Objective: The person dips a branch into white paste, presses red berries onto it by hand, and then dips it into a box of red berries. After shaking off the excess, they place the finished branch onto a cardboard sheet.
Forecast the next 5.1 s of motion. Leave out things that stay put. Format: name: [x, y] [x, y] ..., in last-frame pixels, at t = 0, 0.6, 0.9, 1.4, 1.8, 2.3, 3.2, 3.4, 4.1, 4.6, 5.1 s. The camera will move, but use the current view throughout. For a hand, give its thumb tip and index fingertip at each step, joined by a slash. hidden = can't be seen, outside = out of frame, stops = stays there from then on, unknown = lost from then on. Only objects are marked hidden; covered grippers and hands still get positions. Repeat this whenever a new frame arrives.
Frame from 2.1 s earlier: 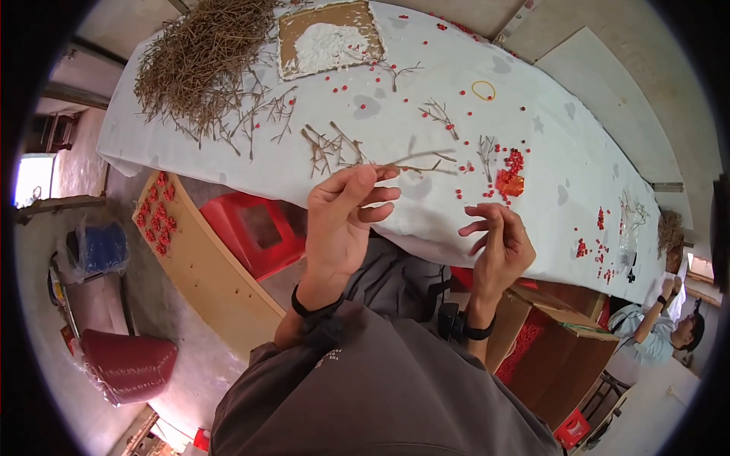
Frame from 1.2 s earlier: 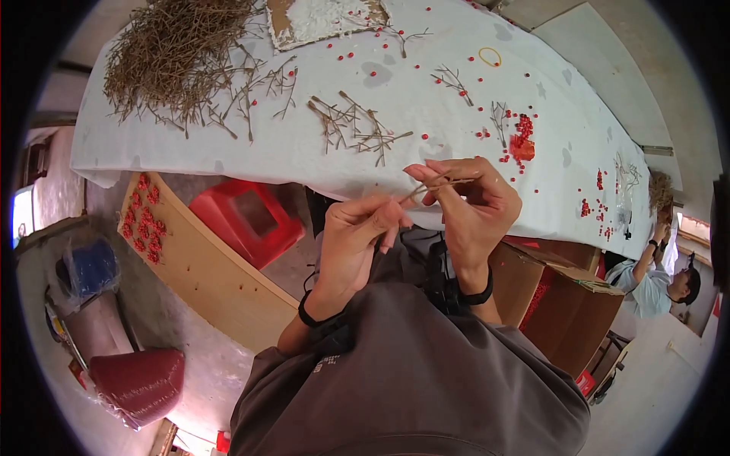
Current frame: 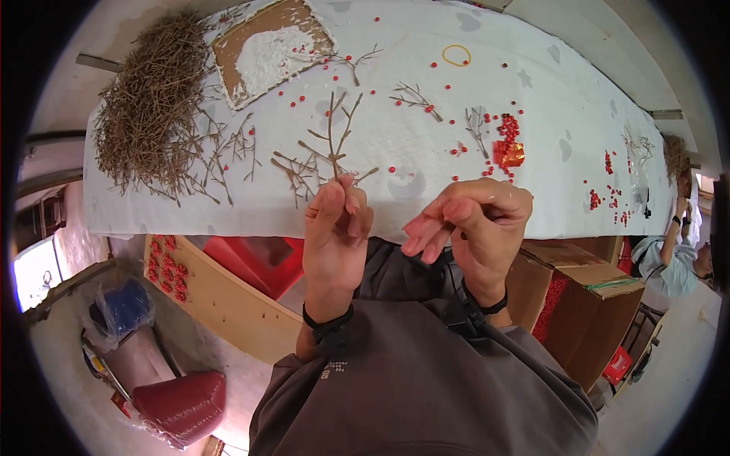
forked brown branch: [334, 142] [324, 112] [298, 103] [292, 109] [291, 120] [290, 126] [276, 31] [281, 42] [280, 44] [272, 44] [284, 43]
left hand: [322, 186]/[350, 179] [304, 158]/[331, 151] [285, 145]/[310, 137] [282, 148]/[305, 140] [299, 164]/[313, 152] [298, 151]/[295, 136] [298, 154]/[291, 145] [304, 158]/[296, 148] stops
right hand: [447, 203]/[428, 193] [387, 157]/[386, 156] [335, 147]/[336, 149] [314, 150]/[307, 127] [300, 163]/[299, 142] [312, 164]/[310, 150] [304, 27]/[304, 24] [305, 30]/[303, 28] [306, 26]/[297, 28] [295, 23]/[288, 24] [294, 13]/[302, 17]

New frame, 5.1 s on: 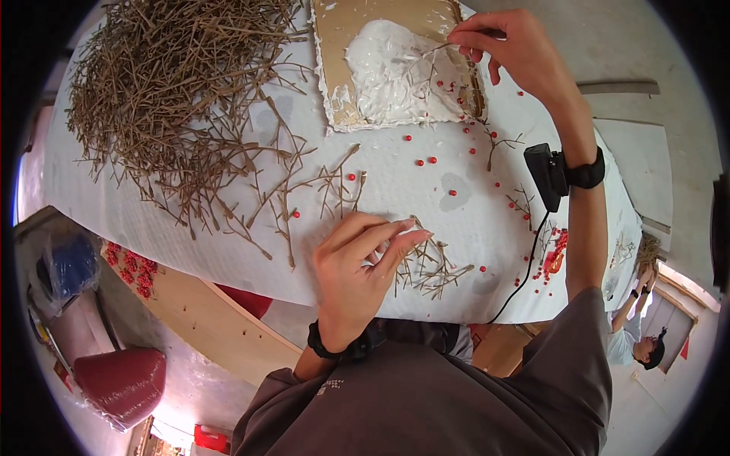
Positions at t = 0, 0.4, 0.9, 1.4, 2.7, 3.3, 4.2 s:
forked brown branch: [422, 59] [425, 59] [440, 49] [424, 40] [411, 48] [437, 42] [432, 61]
right hand: [463, 36]/[462, 44] [454, 44]/[453, 40] [479, 40]/[475, 34] [465, 33]/[460, 27] [446, 33]/[445, 33] [489, 35]/[480, 29] [483, 62]/[474, 52]

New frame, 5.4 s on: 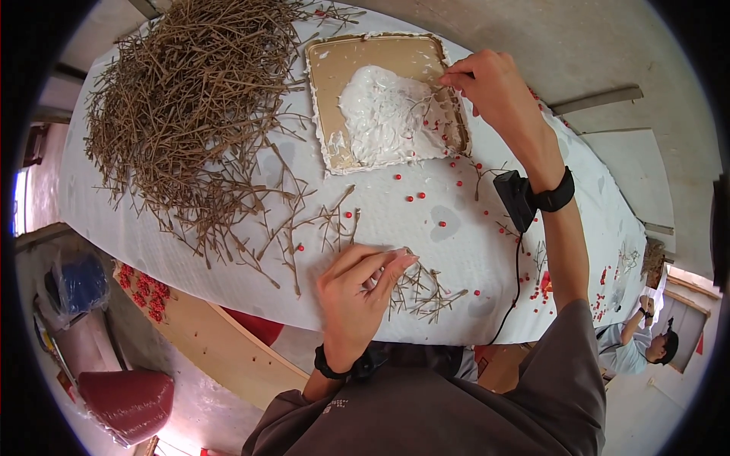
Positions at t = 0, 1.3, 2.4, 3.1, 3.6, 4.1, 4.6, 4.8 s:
forked brown branch: [422, 98] [421, 96] [423, 110] [429, 113] [439, 133] [436, 158] [403, 179] [380, 172]
left hand: [403, 259]/[394, 251] [403, 258]/[393, 250] [401, 256]/[393, 249] [398, 256]/[393, 248] [428, 247]/[428, 227] [434, 190]/[447, 176] [393, 207]/[406, 203] [386, 201]/[394, 197]
right hand: [454, 76]/[450, 77] [475, 95]/[461, 86] [458, 116]/[457, 108] [467, 123]/[465, 111] [468, 159]/[474, 151] [457, 195]/[469, 189] [425, 240]/[431, 227] [479, 204]/[484, 183]

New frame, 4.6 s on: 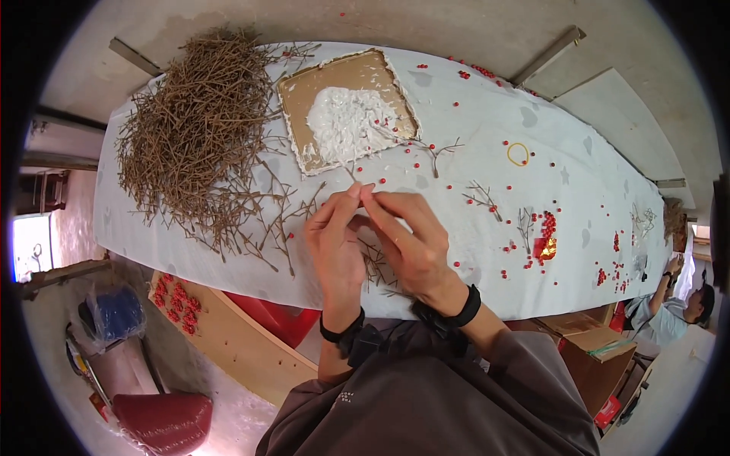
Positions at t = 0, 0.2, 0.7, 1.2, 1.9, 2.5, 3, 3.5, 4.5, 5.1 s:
forked brown branch: [350, 168] [334, 166] [331, 168] [329, 169] [331, 170] [335, 170] [336, 172] [340, 171] [348, 171] [347, 169]
paste-coated stick: [394, 137] [394, 137] [394, 137] [394, 137] [394, 137] [395, 138] [390, 140] [383, 133] [349, 184] [354, 181]
small twig with red berry: [436, 155] [436, 155] [440, 155] [439, 154] [462, 152] hidden hidden hidden [460, 157] [460, 157]
right hand: [381, 215]/[375, 199] [436, 180]/[432, 160] [441, 160]/[444, 152] [468, 174]/[471, 159] [461, 170]/[458, 150] [436, 148]/[433, 141] [419, 153]/[423, 148] [438, 138]/[445, 131] [433, 192]/[442, 181] [434, 180]/[447, 171]

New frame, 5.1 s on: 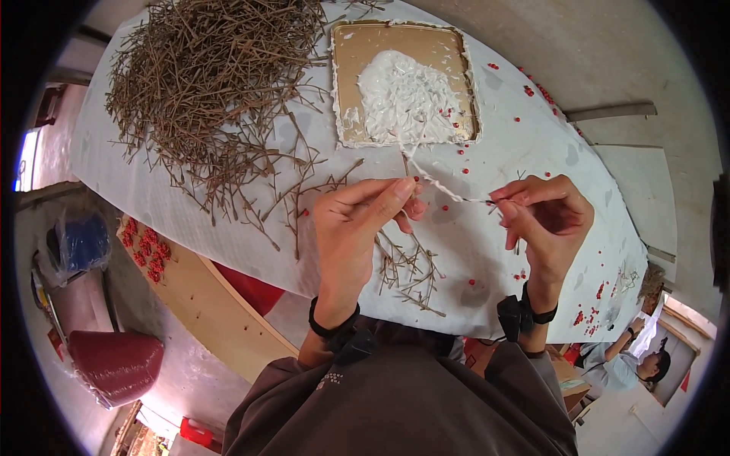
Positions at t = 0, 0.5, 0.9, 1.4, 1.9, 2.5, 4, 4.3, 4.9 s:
forked brown branch: [406, 155] [419, 152] [431, 151] [430, 152] [423, 153] [434, 159] stops
paste-coated stick: [447, 192] [453, 204] [485, 182] [480, 218] [476, 190] [468, 206] [464, 220] [493, 178] [496, 166]
left hand: [400, 182]/[414, 184] [414, 182]/[412, 172] [420, 190]/[416, 176] [417, 194]/[412, 178] [410, 194]/[403, 178] [412, 199]/[407, 185] [398, 204]/[391, 190] stops
right hand: [503, 203]/[520, 200] [504, 214]/[520, 206] [535, 190]/[547, 188] [535, 220]/[549, 219] [521, 202]/[535, 199] [511, 208]/[527, 203] [514, 227]/[529, 223] [532, 184]/[546, 185] [538, 172]/[548, 169]

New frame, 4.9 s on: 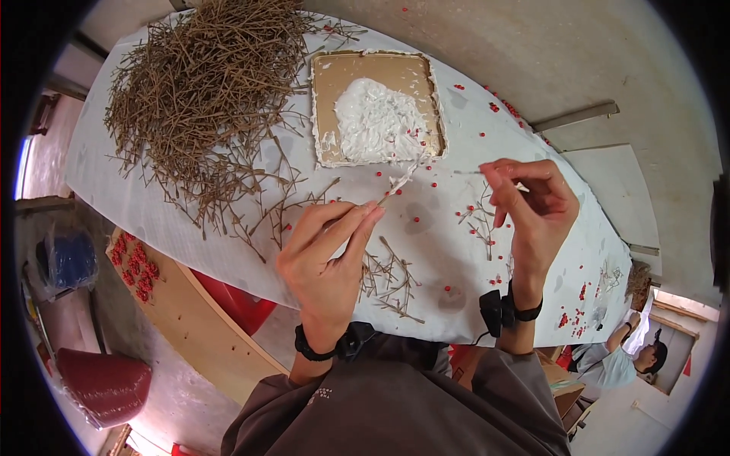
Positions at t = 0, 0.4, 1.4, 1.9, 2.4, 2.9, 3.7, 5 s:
forked brown branch: [401, 178] [372, 178] [371, 181] [390, 196] [409, 202] [409, 209] [405, 203] [346, 185]
paste-coated stick: [447, 171] [424, 158] [426, 142] [425, 144] [475, 165] [435, 229] [469, 209] [417, 139]
left hand: [371, 215]/[364, 203] [352, 211]/[345, 201] [347, 216]/[360, 232] [364, 229]/[379, 249] [383, 239]/[395, 232] [386, 243]/[392, 231] [371, 232]/[367, 221] [320, 227]/[322, 216]
right hand: [495, 177]/[505, 173] [457, 146]/[457, 138] [463, 140]/[462, 135] [456, 148]/[457, 138] [521, 190]/[520, 175] [477, 233]/[483, 216] [518, 222]/[530, 208] [454, 142]/[451, 131]

